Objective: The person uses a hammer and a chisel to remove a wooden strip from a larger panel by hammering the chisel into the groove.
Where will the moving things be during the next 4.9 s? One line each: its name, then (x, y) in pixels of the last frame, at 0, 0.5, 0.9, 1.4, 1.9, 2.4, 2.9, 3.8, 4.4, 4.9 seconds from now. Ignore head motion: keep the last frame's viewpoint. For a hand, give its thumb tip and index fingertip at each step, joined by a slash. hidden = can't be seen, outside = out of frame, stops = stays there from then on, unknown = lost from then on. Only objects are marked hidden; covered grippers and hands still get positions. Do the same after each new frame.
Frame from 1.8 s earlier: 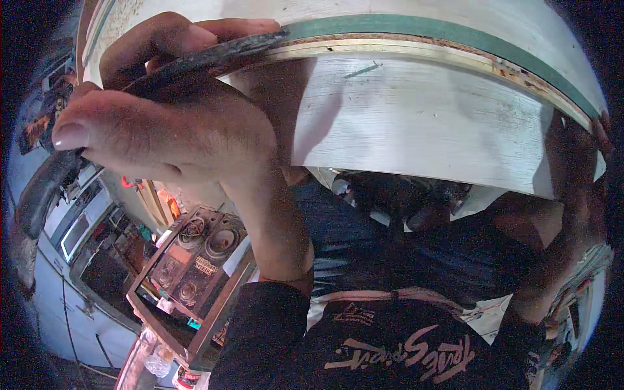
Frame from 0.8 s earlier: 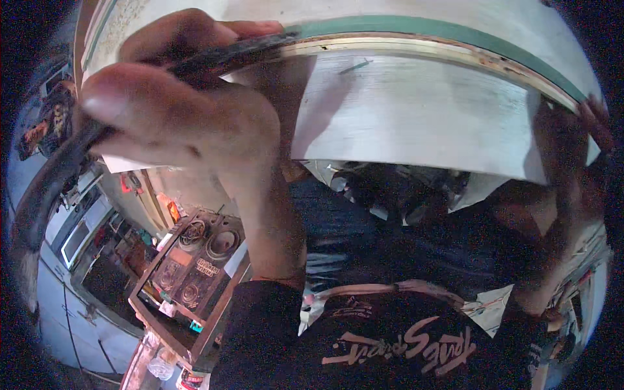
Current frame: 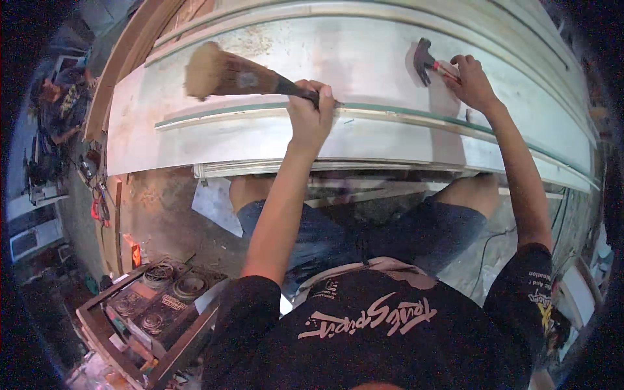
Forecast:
wooden-handled chisel: (265, 82) (299, 71) (342, 59) (364, 53) (362, 43) (347, 45) (308, 57) (268, 70) (332, 49) (328, 50)
claw hammer with red and black handle: (442, 69) (446, 59) (469, 10) hidden (499, 18) (535, 21) (473, 88) (446, 93) (546, 40) (568, 94)
left hand: (326, 84)/(317, 89) (339, 82)/(327, 86) (355, 84)/(334, 78) (367, 79)/(348, 71) (364, 80)/(344, 71) (354, 78)/(333, 72) (330, 87)/(325, 75) (329, 91)/(316, 82) (345, 83)/(340, 78) (339, 78)/(337, 79)
right hand: (449, 73)/(457, 62) (438, 55)/(436, 49) outside unknown

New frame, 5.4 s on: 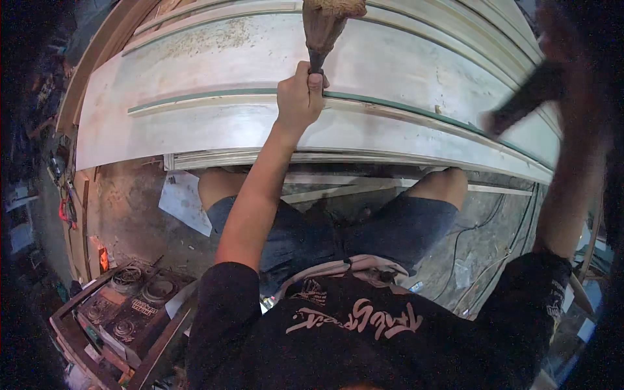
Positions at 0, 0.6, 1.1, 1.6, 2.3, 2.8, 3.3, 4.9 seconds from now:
wooden-handled chisel: (320, 41) (291, 53) (274, 66) (247, 56) (324, 42) (310, 44) (310, 46) hidden
claw hammer with red and black handle: (480, 80) (456, 86) (432, 95) (428, 91) outside (430, 19) (523, 83) (364, 78)
long wooden strip with green facing: (359, 102) (359, 102) (359, 102) (359, 102) (359, 102) (359, 102) (359, 102) (321, 102)
left hand: (317, 70)/(314, 73) (297, 92)/(306, 72) (285, 114)/(295, 69) (294, 86)/(295, 80) (316, 71)/(311, 74) (315, 75)/(307, 74) (305, 83)/(315, 69) (268, 82)/(262, 88)

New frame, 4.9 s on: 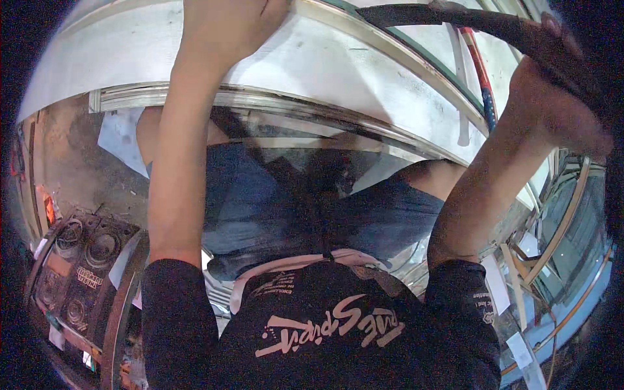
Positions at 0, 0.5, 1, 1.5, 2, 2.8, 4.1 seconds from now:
wooden-handled chisel: hidden hidden (462, 15) outside outside outside outside
long wooden strip with green facing: (375, 37) (395, 50) (406, 57) (427, 68) (460, 89) stops
left hand: outside (364, 7)/(354, 1) (337, 8)/outside (356, 34)/(374, 32) (365, 32)/(353, 29) (394, 16)/outside (373, 3)/outside

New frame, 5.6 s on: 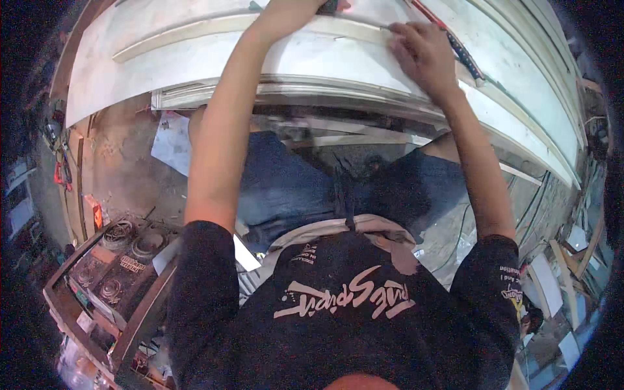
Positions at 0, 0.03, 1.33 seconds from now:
wooden-handled chisel: (330, 5) (330, 5) outside
long wooden strip with green facing: (361, 29) (362, 27) (346, 31)
left hand: outside outside (302, 29)/(293, 2)
right hand: (391, 49)/(392, 26) (393, 43)/(393, 23) outside

